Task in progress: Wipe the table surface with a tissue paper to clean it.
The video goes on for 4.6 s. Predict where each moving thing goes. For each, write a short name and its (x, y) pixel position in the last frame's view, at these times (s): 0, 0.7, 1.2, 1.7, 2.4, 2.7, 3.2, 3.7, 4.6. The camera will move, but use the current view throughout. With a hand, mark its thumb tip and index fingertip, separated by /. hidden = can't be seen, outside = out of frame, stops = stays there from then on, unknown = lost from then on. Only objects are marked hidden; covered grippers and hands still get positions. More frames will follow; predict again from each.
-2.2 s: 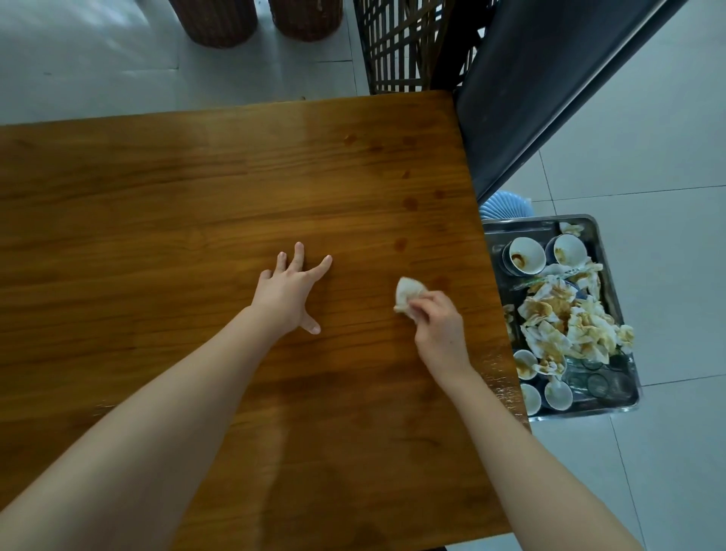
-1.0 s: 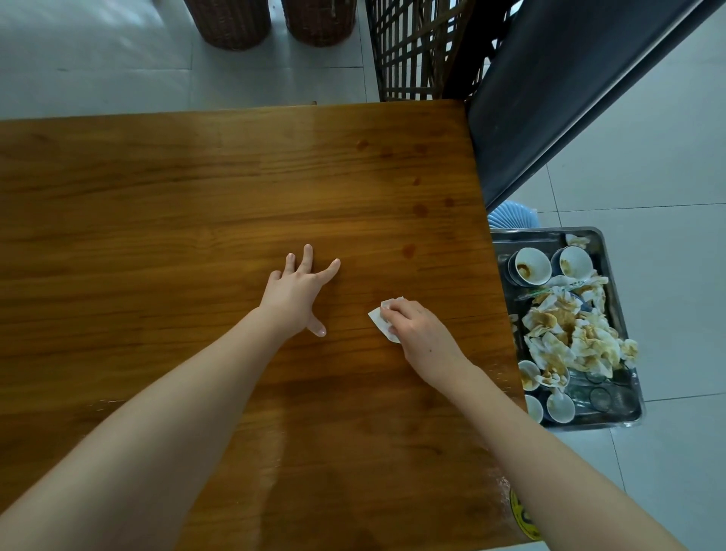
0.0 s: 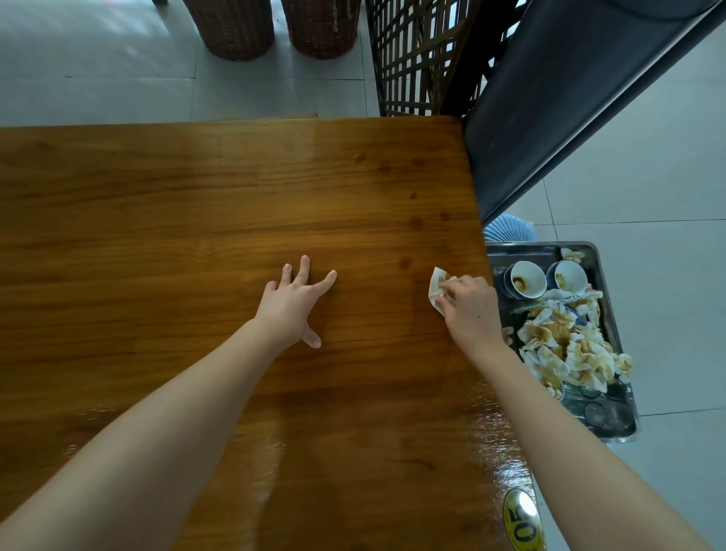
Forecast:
crumpled white tissue: (439, 289) (421, 268) (403, 289) (431, 239) (392, 252) (426, 238) (418, 234) (420, 237) (427, 233)
left hand: (316, 342)/(332, 266) (325, 317)/(332, 249) (338, 288)/(351, 215) stops
right hand: (440, 293)/(441, 281) (427, 272)/(423, 266) (406, 299)/(402, 291) (438, 241)/(433, 236) (398, 259)/(393, 251) (435, 245)/(435, 241) (421, 250)/(412, 234) (422, 241)/(415, 236) (424, 244)/(425, 231)

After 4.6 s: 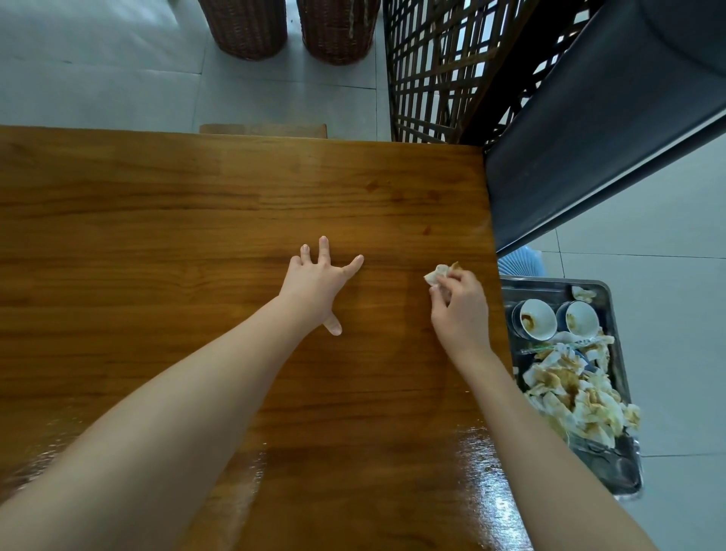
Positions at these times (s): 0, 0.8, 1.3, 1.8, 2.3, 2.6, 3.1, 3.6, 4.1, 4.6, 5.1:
crumpled white tissue: (440, 275) (433, 286) (437, 224) (406, 260) (439, 205) (429, 195) (405, 188) (335, 191) (402, 180) (316, 189) (380, 206)
left hand: (337, 329)/(359, 248) (337, 329)/(359, 249) (337, 329)/(358, 249) (338, 329)/(359, 248) (338, 320)/(359, 249) (324, 292)/(340, 223) (311, 302)/(309, 221) stops
right hand: (437, 287)/(438, 272) (441, 289)/(439, 275) (441, 221)/(441, 220) (411, 261)/(409, 261) (446, 196)/(446, 198) (437, 188)/(438, 190) (412, 182)/(413, 181) (340, 190)/(340, 191) (408, 176)/(407, 175) (324, 185)/(323, 189) (387, 206)/(386, 201)

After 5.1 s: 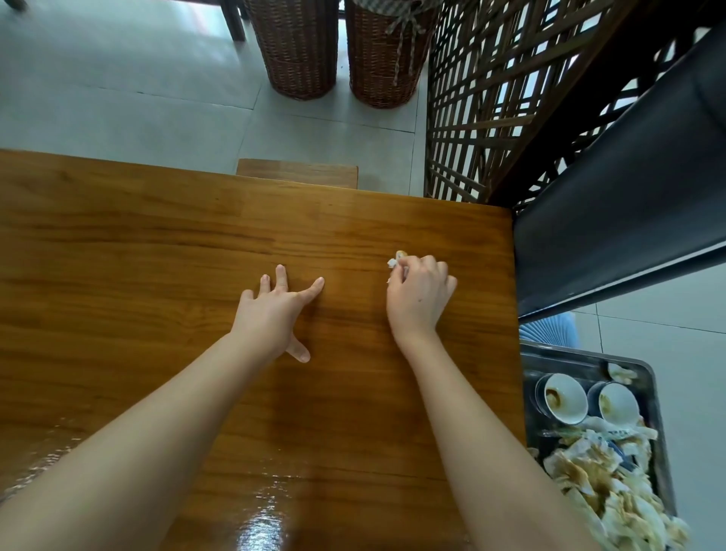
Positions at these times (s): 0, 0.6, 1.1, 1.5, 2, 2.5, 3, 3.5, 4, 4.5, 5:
crumpled white tissue: (396, 261) (381, 218) (343, 265) (438, 248) (401, 341) (394, 486) outside outside hidden hidden hidden
left hand: (305, 357)/(319, 271) (305, 358)/(318, 271) (306, 354)/(318, 270) (305, 355)/(319, 271) (313, 357)/(335, 302) (254, 518)/(271, 450) outside outside outside outside outside
right hand: (403, 262)/(402, 257) (388, 213)/(387, 216) (350, 266)/(349, 261) (447, 248)/(445, 245) (407, 336)/(402, 334) (402, 487)/(397, 470) outside outside outside outside outside

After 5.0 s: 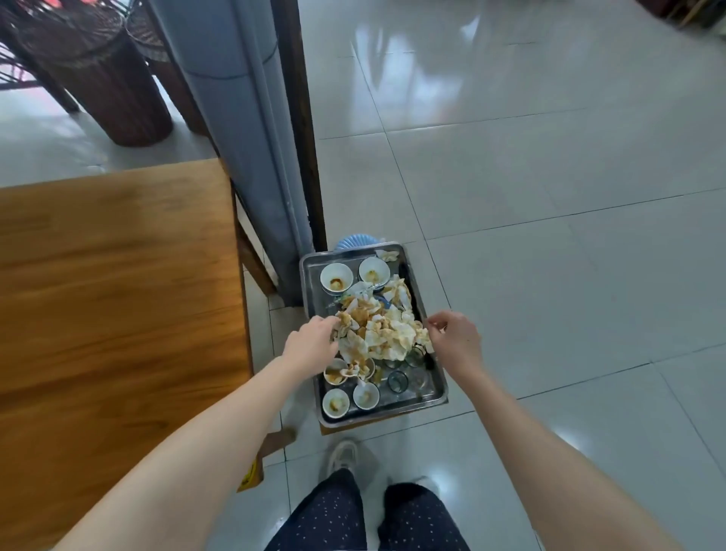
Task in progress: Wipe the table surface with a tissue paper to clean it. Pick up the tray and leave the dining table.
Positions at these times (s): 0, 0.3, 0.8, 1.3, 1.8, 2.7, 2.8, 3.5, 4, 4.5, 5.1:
metal tray of dirty dishes and napkins: (370, 333) (370, 333) (370, 333) (370, 333) (370, 333) (370, 333) (370, 333) (370, 333) (369, 324) (372, 322) (403, 287)
left hand: (336, 338)/(338, 314) (375, 318)/(374, 295) (458, 318)/(446, 293) (464, 267)/(449, 252) (442, 218)/(418, 210) (449, 330)/(426, 355) (440, 348)/(418, 372) (389, 402)/(371, 418) (389, 409)/(365, 412) (382, 396)/(369, 414) (415, 371)/(396, 384)
right hand: (430, 323)/(426, 322) (464, 306)/(456, 303) (538, 285)/(524, 276) (535, 235)/(517, 217) (498, 181)/(477, 165) (418, 223)/(389, 222) (408, 231)/(380, 229) (359, 255)/(340, 252) (357, 257)/(335, 250) (353, 255)/(335, 249) (374, 216)/(355, 207)

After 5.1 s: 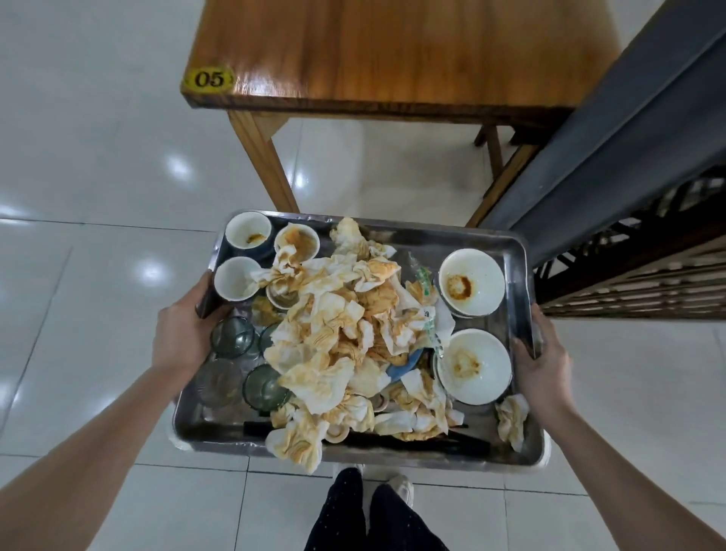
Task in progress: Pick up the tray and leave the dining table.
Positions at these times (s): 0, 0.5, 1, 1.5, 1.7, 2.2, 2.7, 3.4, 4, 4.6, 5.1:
metal tray of dirty dishes and napkins: (363, 337) (433, 361) outside outside outside hidden hidden hidden hidden hidden hidden
left hand: (232, 301)/(219, 262) (220, 275)/(219, 194) (464, 218)/(484, 168) outside outside unknown
right hand: (511, 339)/(530, 304) (704, 401)/outside outside unknown

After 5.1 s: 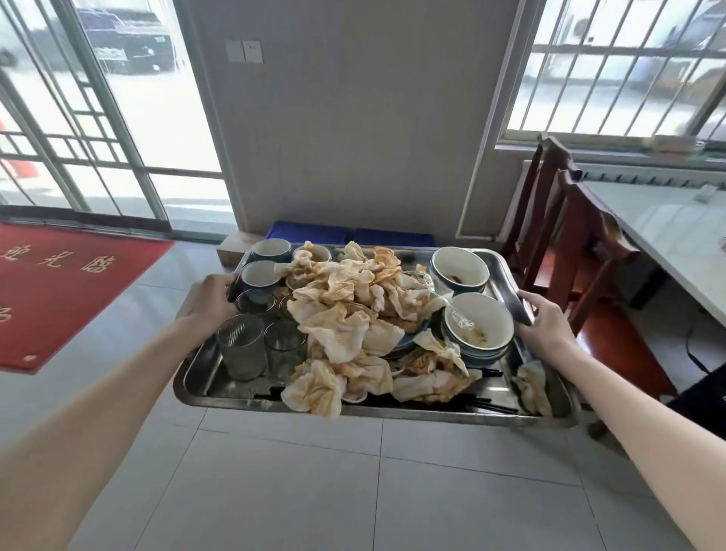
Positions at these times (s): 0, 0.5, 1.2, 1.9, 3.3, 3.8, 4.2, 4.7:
metal tray of dirty dishes and napkins: (374, 329) (384, 235) (402, 179) (407, 166) (396, 249) stops
left hand: (253, 302)/(249, 291) (311, 216)/(307, 207) (349, 159)/(349, 156) (362, 153)/(359, 145) (365, 239)/(365, 231) stops
right hand: (507, 326)/(516, 296) (474, 235)/(483, 217) (466, 181)/(473, 172) (457, 165)/(464, 159) (433, 250)/(437, 243) stops

